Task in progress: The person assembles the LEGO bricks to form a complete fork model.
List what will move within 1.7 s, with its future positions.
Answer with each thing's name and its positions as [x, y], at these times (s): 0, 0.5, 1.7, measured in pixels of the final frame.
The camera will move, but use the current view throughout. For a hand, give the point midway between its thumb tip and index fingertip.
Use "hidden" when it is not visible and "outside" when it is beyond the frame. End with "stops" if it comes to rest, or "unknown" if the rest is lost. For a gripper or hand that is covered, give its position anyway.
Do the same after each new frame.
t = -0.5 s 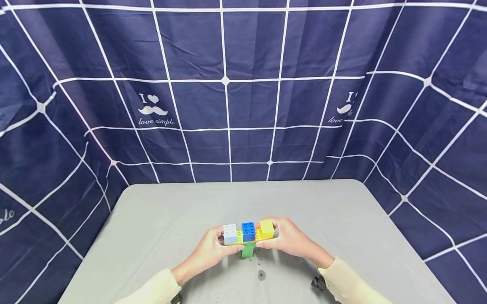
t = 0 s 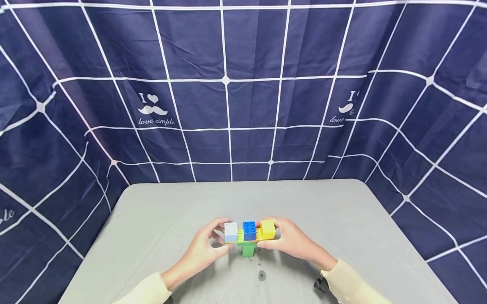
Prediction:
right hand: [264, 238] [272, 233] [270, 227]

